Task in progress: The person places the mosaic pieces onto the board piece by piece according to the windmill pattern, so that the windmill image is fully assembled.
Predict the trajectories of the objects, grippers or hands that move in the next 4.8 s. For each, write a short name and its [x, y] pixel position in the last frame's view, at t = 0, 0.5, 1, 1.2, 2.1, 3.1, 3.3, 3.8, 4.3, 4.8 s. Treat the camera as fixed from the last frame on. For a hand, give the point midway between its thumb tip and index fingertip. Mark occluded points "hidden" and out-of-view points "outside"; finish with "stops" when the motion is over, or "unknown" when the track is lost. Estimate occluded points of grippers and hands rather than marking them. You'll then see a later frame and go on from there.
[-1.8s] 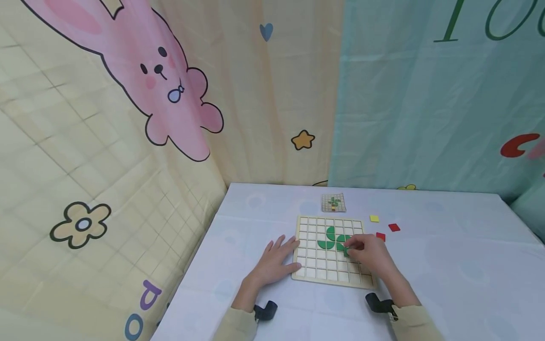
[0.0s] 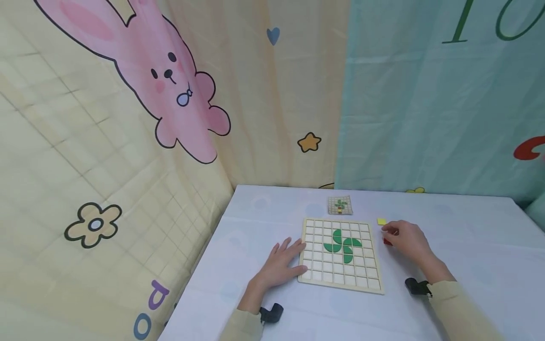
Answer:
red square mosaic piece: [387, 242] [388, 239] [387, 241] [387, 241] [360, 240] [337, 255] stops
right hand: [383, 235] [385, 243] [385, 242] [386, 243] [358, 241] [335, 256] [335, 257] [338, 252] [359, 231] [376, 224]

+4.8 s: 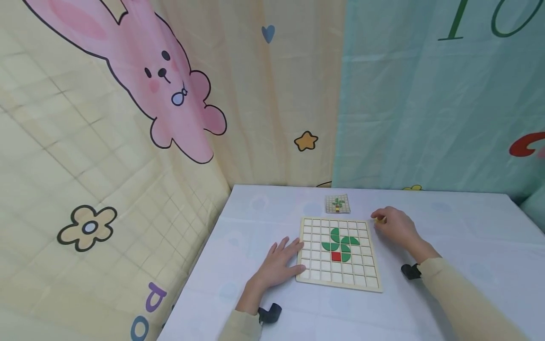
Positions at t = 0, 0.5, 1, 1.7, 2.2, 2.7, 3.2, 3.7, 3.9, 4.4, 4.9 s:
yellow square mosaic piece: [379, 219] [379, 219] [380, 219] [373, 226] [363, 238] [350, 250] [340, 260] [337, 267] stops
right hand: [374, 222] [379, 221] [379, 222] [373, 225] [361, 238] [349, 251] [339, 261] [336, 267] [337, 270] [353, 250] [383, 235]

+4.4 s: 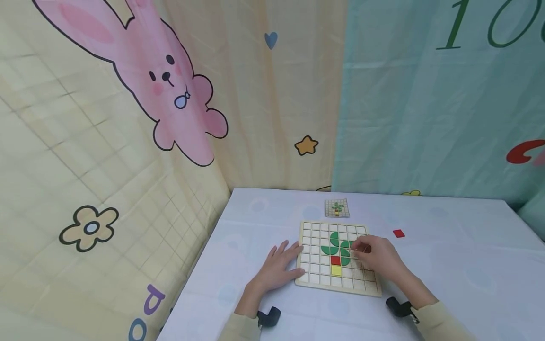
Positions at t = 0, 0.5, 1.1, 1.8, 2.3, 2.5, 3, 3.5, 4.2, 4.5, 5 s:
red square mosaic piece: [399, 233] [398, 233] [398, 233] [399, 233] [401, 233] [401, 234] [400, 235] [396, 235] [380, 242] [369, 250] [353, 262]
right hand: [353, 254] [382, 239] [397, 236] [399, 237] [400, 237] [402, 237] [402, 236] [397, 237] [378, 244] [368, 252] [353, 264]

